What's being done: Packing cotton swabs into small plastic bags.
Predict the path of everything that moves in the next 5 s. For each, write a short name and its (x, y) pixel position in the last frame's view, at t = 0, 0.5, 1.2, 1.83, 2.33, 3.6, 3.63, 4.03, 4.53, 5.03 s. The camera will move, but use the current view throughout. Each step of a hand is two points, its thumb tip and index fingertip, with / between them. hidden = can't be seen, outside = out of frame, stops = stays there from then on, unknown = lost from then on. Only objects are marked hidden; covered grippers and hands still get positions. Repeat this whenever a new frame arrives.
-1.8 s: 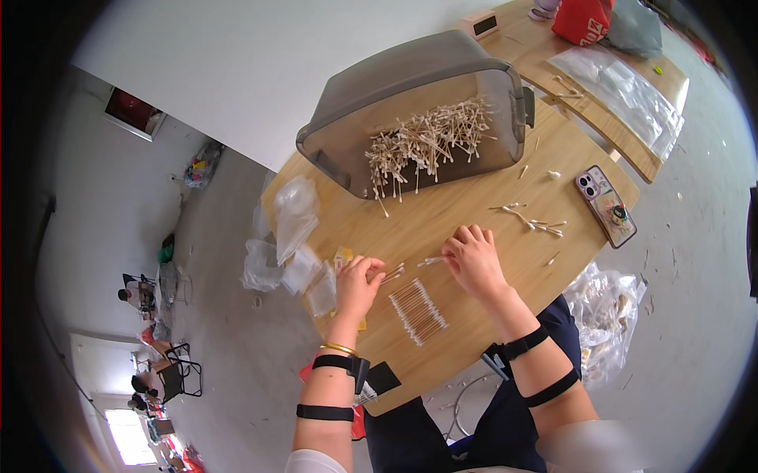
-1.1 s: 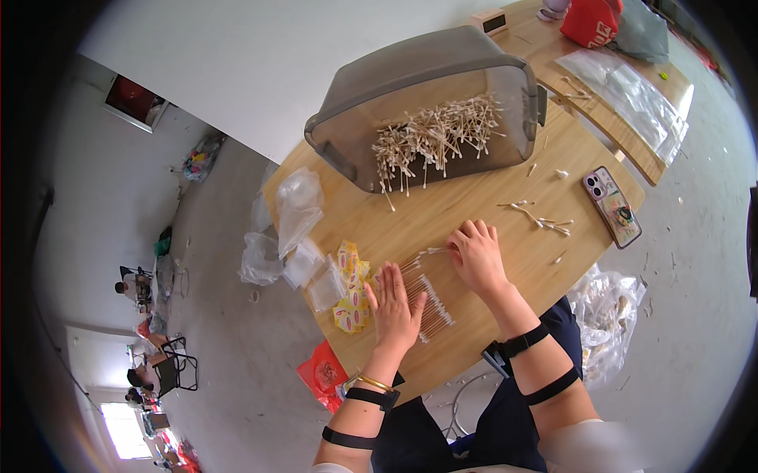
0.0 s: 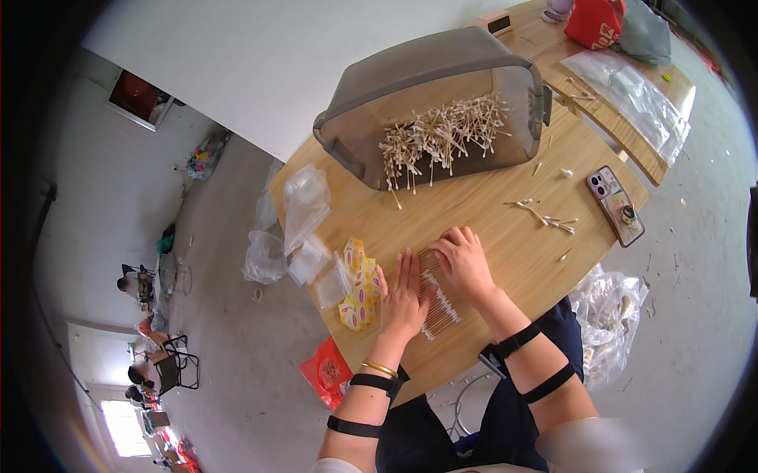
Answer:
left hand: (435, 288)/(412, 256) (441, 293)/(418, 255) (437, 284)/(416, 251) (425, 288)/(394, 257) (443, 285)/(411, 255) stops
right hand: (439, 257)/(432, 250) (431, 255)/(420, 239) (428, 250)/(415, 235) (427, 251)/(412, 236) (451, 231)/(434, 216) (457, 230)/(439, 219) (458, 229)/(440, 219) (462, 228)/(443, 218) (450, 234)/(433, 223) (430, 244)/(418, 229)

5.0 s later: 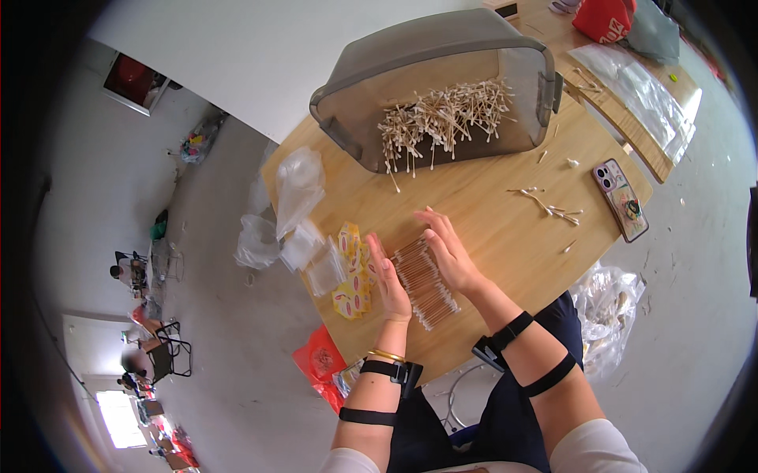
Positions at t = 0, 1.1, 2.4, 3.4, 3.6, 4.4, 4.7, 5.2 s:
first batch of wooden cotton swabs: (436, 305) (439, 309) (437, 301) (456, 303) (455, 304) (449, 305) (456, 303) (455, 306)
left hand: (381, 260)/(367, 235) (445, 263)/(404, 233) (431, 322)/(406, 295) (465, 330)/(433, 299) (466, 330)/(434, 298) (464, 324)/(422, 296) (469, 325)/(442, 293) (388, 353)/(356, 335)
right hand: (428, 231)/(416, 215) (464, 203)/(445, 197) (453, 305)/(444, 294) (469, 320)/(461, 287) (464, 327)/(460, 287) (450, 328)/(454, 285) stops

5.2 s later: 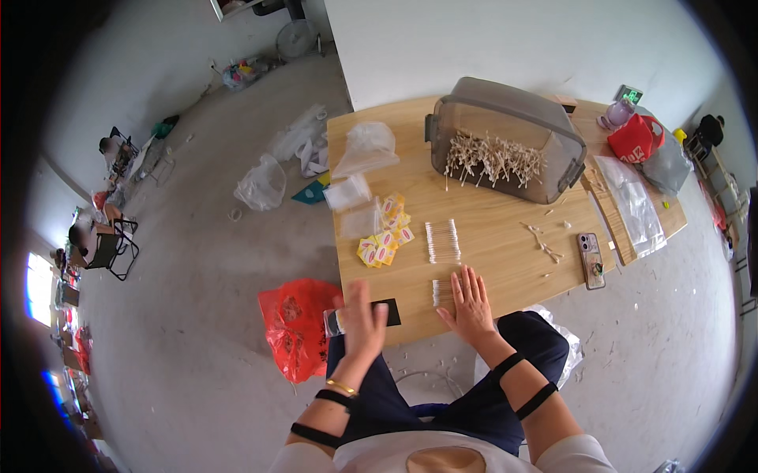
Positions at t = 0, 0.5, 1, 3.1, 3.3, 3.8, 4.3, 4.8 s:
small clear plastic bag with yellow label: (335, 322) (353, 318) (359, 318) (343, 320) stops
first batch of wooden cotton swabs: (445, 293) (394, 309) (375, 314) hidden hidden hidden hidden hidden
second batch of wooden cotton swabs: (444, 248) (444, 248) (444, 248) (441, 249) (442, 250) (444, 255) (443, 255) (447, 265)
left hand: (383, 309)/(361, 284) (331, 301)/(337, 321) (333, 299)/(346, 317) (453, 284)/(436, 251) (453, 285)/(437, 251) (452, 286)/(436, 253) (457, 279)/(440, 242) (454, 285)/(439, 254)
right hand: (438, 309)/(453, 273) (400, 320)/(403, 288) (367, 335)/(373, 296) (444, 256)/(441, 245) (452, 252)/(447, 240) (455, 257)/(447, 247) (469, 270)/(471, 249) (459, 279)/(462, 256)

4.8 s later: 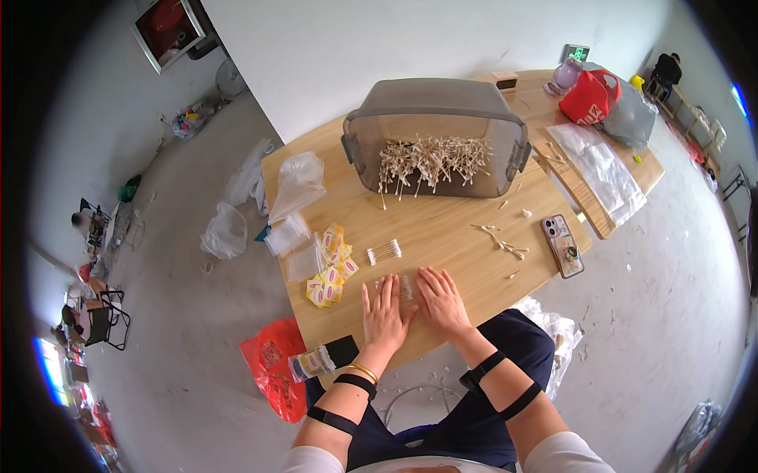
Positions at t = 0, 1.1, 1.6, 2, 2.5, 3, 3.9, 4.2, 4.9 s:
small clear plastic bag with yellow label: (311, 363) (311, 363) (311, 363) (311, 363) (311, 363) (311, 363) (311, 363) (311, 363) (327, 357)
second batch of wooden cotton swabs: (400, 289) (389, 298) (390, 294) (396, 300) (399, 299) (389, 294) (388, 297) (384, 312) (342, 352)
left hand: (415, 306)/(393, 277) (403, 311)/(372, 281) (400, 296)/(380, 270) (399, 275)/(386, 260) (402, 282)/(392, 272) (388, 304)/(366, 280) (392, 307)/(367, 281) (304, 339)/(285, 328) (306, 339)/(323, 354)
right hand: (420, 299)/(418, 274) (393, 315)/(399, 276) (392, 314)/(400, 276) (387, 316)/(400, 277) (388, 316)/(399, 276) (388, 315)/(401, 275) (391, 314)/(398, 276) (386, 328)/(390, 290) (354, 362)/(345, 333)

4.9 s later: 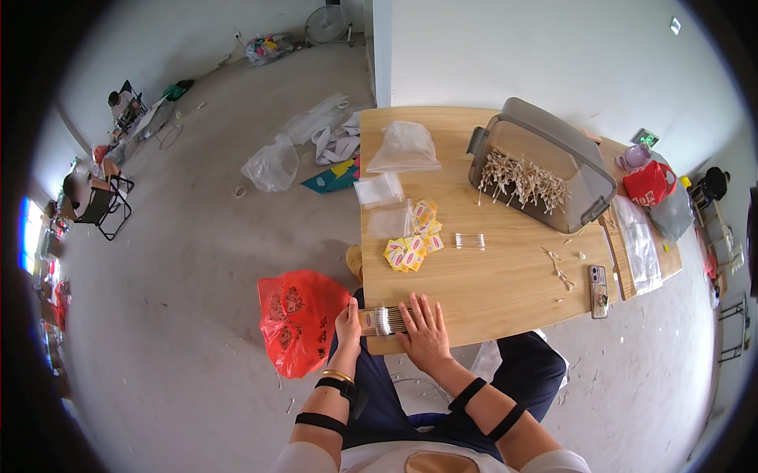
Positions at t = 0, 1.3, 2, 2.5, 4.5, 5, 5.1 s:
small clear plastic bag with yellow label: (375, 320) (364, 322) (346, 318) (307, 342) (502, 470) (497, 435) (490, 416)
left hand: (350, 297)/(359, 317) (364, 313)/(355, 313) (357, 311)/(355, 310) (319, 329)/(327, 304) (448, 378)/(454, 366) (454, 351)/(454, 345) (446, 343)/(444, 336)
right hand: (399, 334)/(403, 302) (388, 328)/(387, 305) (365, 328)/(363, 317) (348, 316)/(350, 310) (489, 366)/(485, 356) (477, 347)/(476, 343) (469, 339)/(470, 336)

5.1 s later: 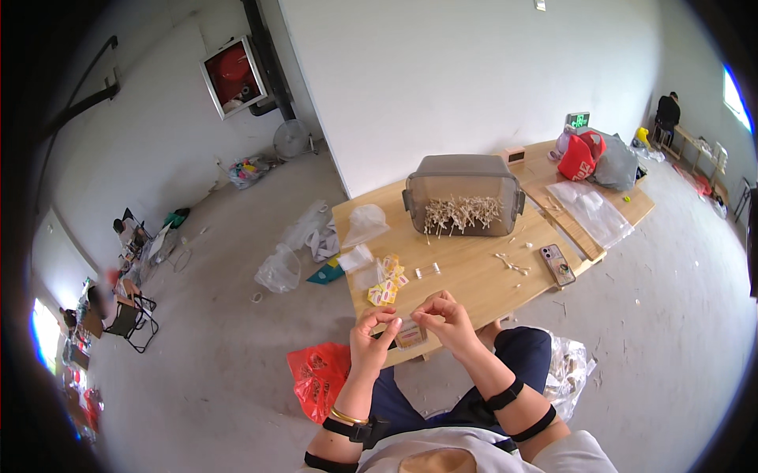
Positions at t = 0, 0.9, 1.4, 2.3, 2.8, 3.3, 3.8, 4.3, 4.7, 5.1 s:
small clear plastic bag with yellow label: (409, 332) (418, 337) (417, 335) (421, 325) (423, 310) (434, 342) (552, 314) hidden hidden hidden
left hand: (397, 320)/(396, 318) (420, 327)/(411, 329) (421, 327)/(413, 330) (431, 335)/(427, 322) (410, 318)/(403, 302) (442, 351)/(432, 322) (402, 352)/(400, 339) (409, 347)/(409, 341) (412, 344)/(410, 338) (370, 303)/(367, 305)
right hand: (414, 315)/(416, 315) (424, 329)/(435, 331) (425, 330)/(431, 326) (428, 312)/(431, 312) (444, 314)/(442, 311) (431, 337)/(427, 333) (560, 323)/(557, 326) (557, 393)/(555, 397) (558, 374)/(555, 376) (507, 301)/(500, 302)

